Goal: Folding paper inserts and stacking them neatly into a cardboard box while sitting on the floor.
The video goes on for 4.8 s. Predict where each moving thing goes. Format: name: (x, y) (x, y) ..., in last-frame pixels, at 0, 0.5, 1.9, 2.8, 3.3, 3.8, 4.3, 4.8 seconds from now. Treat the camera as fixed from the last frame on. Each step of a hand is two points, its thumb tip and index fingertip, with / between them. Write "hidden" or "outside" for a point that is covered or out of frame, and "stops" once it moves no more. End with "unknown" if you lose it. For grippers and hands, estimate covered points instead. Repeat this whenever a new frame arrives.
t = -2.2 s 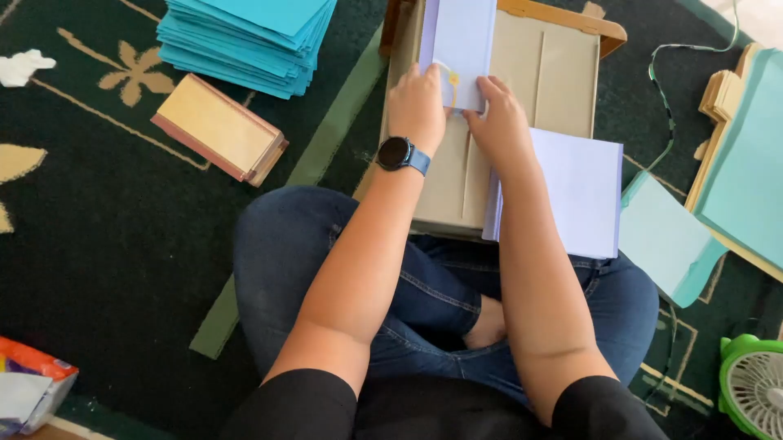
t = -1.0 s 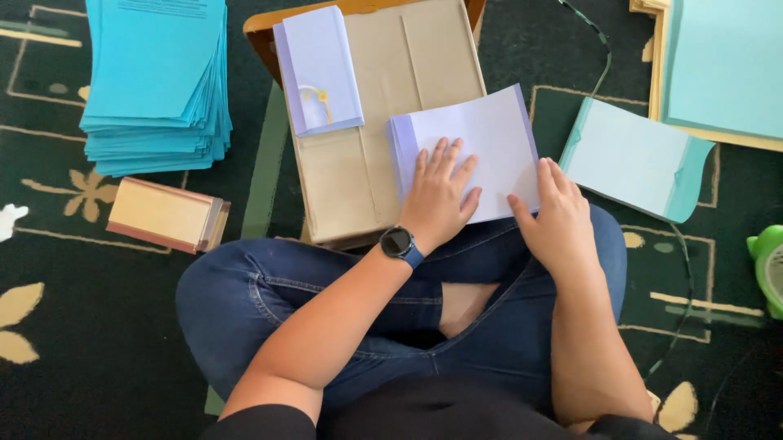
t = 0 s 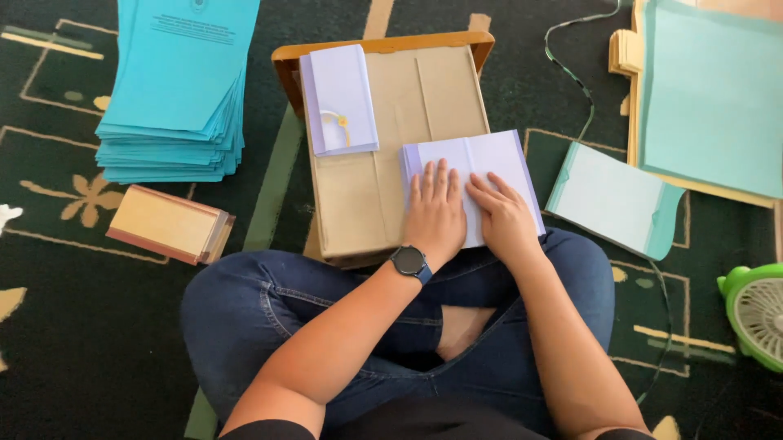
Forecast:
lavender paper insert: (443, 196) (447, 195) (445, 193) (440, 190) (452, 194) (451, 154) (358, 58) (361, 96)
left hand: (457, 203)/(456, 171) (446, 191)/(441, 156) (435, 187)/(424, 152) (430, 185)/(419, 151) (436, 186)/(415, 179) (437, 166)/(423, 150) (292, 113)/(293, 103) (369, 155)/(346, 121)
right hand: (486, 205)/(465, 184) (486, 196)/(468, 168) (460, 212)/(479, 178) (455, 195)/(464, 165) (458, 207)/(469, 188) (473, 198)/(498, 165) (396, 107)/(391, 100) (391, 119)/(383, 120)

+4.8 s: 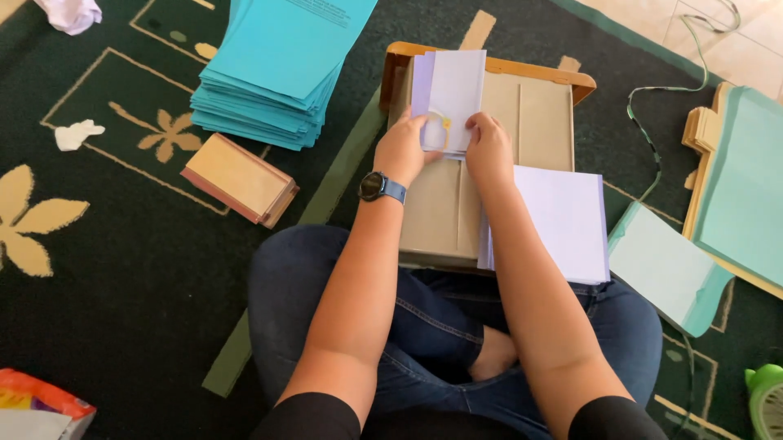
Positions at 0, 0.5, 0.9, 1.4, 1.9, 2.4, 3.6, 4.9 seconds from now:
lavender paper insert: (551, 222) (551, 222) (551, 222) (544, 209) (555, 209) (552, 210) (512, 212) (509, 211)
left hand: (442, 159)/(427, 121) (439, 153)/(428, 127) (440, 153)/(429, 131) (555, 224)/(560, 212) (562, 228)/(568, 219) (585, 211)/(575, 208) (529, 211)/(535, 176) (512, 198)/(512, 166)
right hand: (477, 130)/(468, 128) (446, 155)/(460, 126) (447, 158)/(463, 131) (600, 230)/(615, 218) (623, 233)/(626, 217) (612, 244)/(585, 224) (546, 201)/(545, 169) (529, 212)/(539, 178)

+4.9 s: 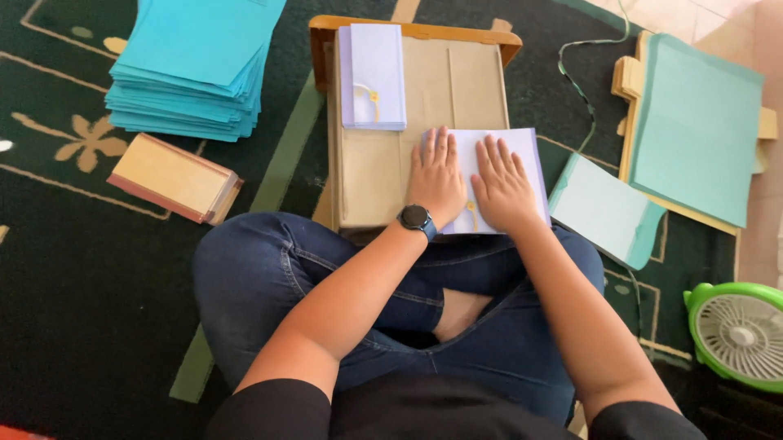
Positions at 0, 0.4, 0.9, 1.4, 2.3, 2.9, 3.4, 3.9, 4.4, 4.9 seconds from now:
lavender paper insert: (456, 181) (457, 179) (454, 184) (459, 187) (460, 180) (444, 83) (379, 65) (378, 74) stops
left hand: (457, 168)/(452, 136) (454, 168)/(450, 136) (454, 169)/(445, 139) (454, 178)/(450, 144) (503, 246)/(512, 211) (417, 106)/(461, 54) (386, 109)/(397, 78) (490, 157)/(499, 126) (515, 201)/(513, 163) (507, 181)/(503, 149)
right hand: (474, 178)/(480, 145) (467, 178)/(473, 143) (465, 110)/(486, 75) (468, 200)/(470, 163) (594, 143)/(566, 125) (597, 138)/(577, 131) (591, 136)/(569, 133) (582, 130)/(563, 132) (532, 189)/(552, 173) (564, 152)/(520, 161)

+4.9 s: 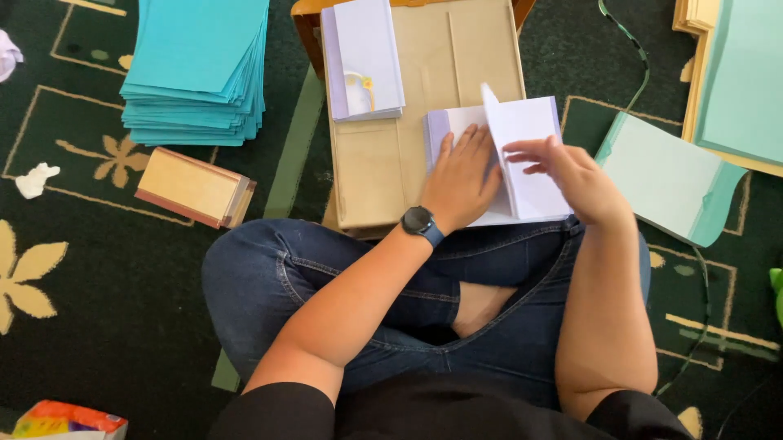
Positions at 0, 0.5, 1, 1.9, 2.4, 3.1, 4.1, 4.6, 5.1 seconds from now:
lavender paper insert: (486, 156) (464, 163) (459, 171) (458, 173) (456, 177) (464, 171) (485, 163) (482, 150) (463, 82)
left hand: (500, 167)/(496, 131) (483, 165)/(482, 129) (478, 168)/(474, 131) (471, 163)/(456, 125) (459, 167)/(450, 129) (465, 162)/(460, 126) (473, 155)/(453, 106) (470, 155)/(451, 138) (439, 111)/(425, 83)
right hand: (554, 134)/(511, 145) (502, 161)/(493, 152) (482, 151)/(478, 118) (468, 121)/(482, 86) (461, 115)/(476, 72) (461, 116)/(480, 76) (510, 150)/(526, 136) (505, 147)/(510, 139) (500, 151)/(499, 140)

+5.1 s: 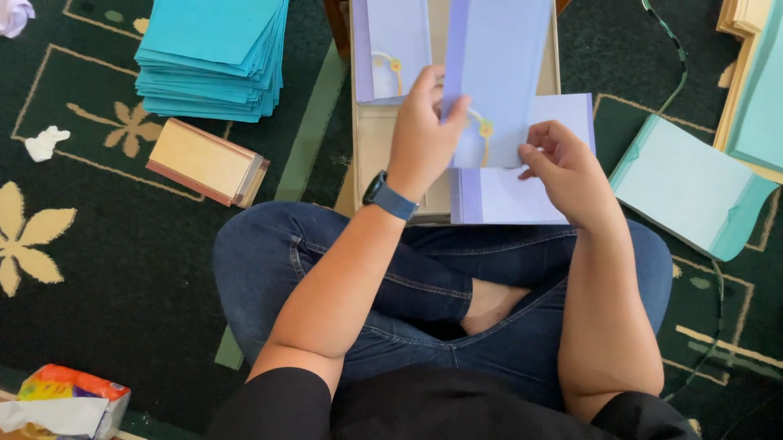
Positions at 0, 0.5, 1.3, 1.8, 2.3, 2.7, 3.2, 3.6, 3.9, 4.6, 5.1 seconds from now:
stack of folded lavender inserts: (390, 49) (390, 49) (408, 54) (411, 46) (514, 98) (537, 115) (538, 122) stops
lavender paper insert: (493, 76) (446, 39) (398, 45) (400, 43) hidden hidden hidden hidden hidden hidden hidden
left hand: (465, 104)/(453, 73) (404, 71)/(368, 26) (406, 109)/(384, 71) (409, 104)/(387, 69) (480, 97)/(453, 37) (505, 121)/(503, 69) (501, 125)/(489, 86) (512, 134)/(497, 95) (502, 117)/(498, 96) (501, 104)/(497, 85) (493, 105)/(491, 88)
right hand: (523, 150)/(522, 138) (487, 97)/(488, 83) (434, 66)/(448, 75) (425, 63)/(437, 65) (557, 123)/(555, 91) (562, 144)/(605, 90) (578, 151)/(611, 106) (569, 137)/(589, 130) (571, 135)/(598, 119) (501, 110)/(505, 94) (555, 128)/(556, 106)

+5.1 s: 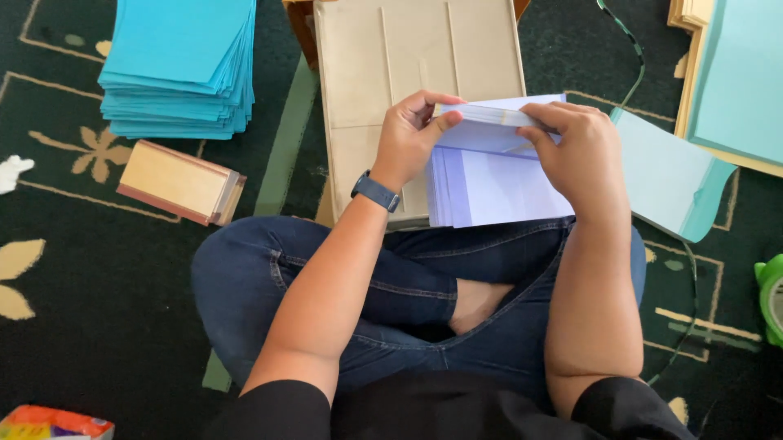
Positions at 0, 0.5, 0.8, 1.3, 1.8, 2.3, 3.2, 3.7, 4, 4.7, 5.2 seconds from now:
stack of folded lavender inserts: (502, 127) (507, 134) (497, 120) (513, 118) (515, 115) (516, 121) (453, 75) (357, 60) (358, 62) (347, 47) (347, 47)
left hand: (460, 115)/(457, 99) (465, 123)/(464, 109) (472, 105)/(441, 64) (493, 140)/(475, 125) (500, 136)/(479, 117) (490, 137)/(478, 111) (427, 107)/(411, 82) (316, 90)/(312, 93) (315, 96)/(313, 94) (350, 86)/(343, 64) (502, 181)/(509, 152)
right hand: (523, 134)/(522, 113) (546, 149)/(552, 123) (531, 134)/(545, 116) (503, 151)/(512, 122) (506, 143)/(522, 111) (508, 141)/(528, 110) (462, 122)/(465, 87) (382, 74)/(386, 72) (383, 74)/(394, 61) (461, 107)/(468, 76) (537, 157)/(549, 151)

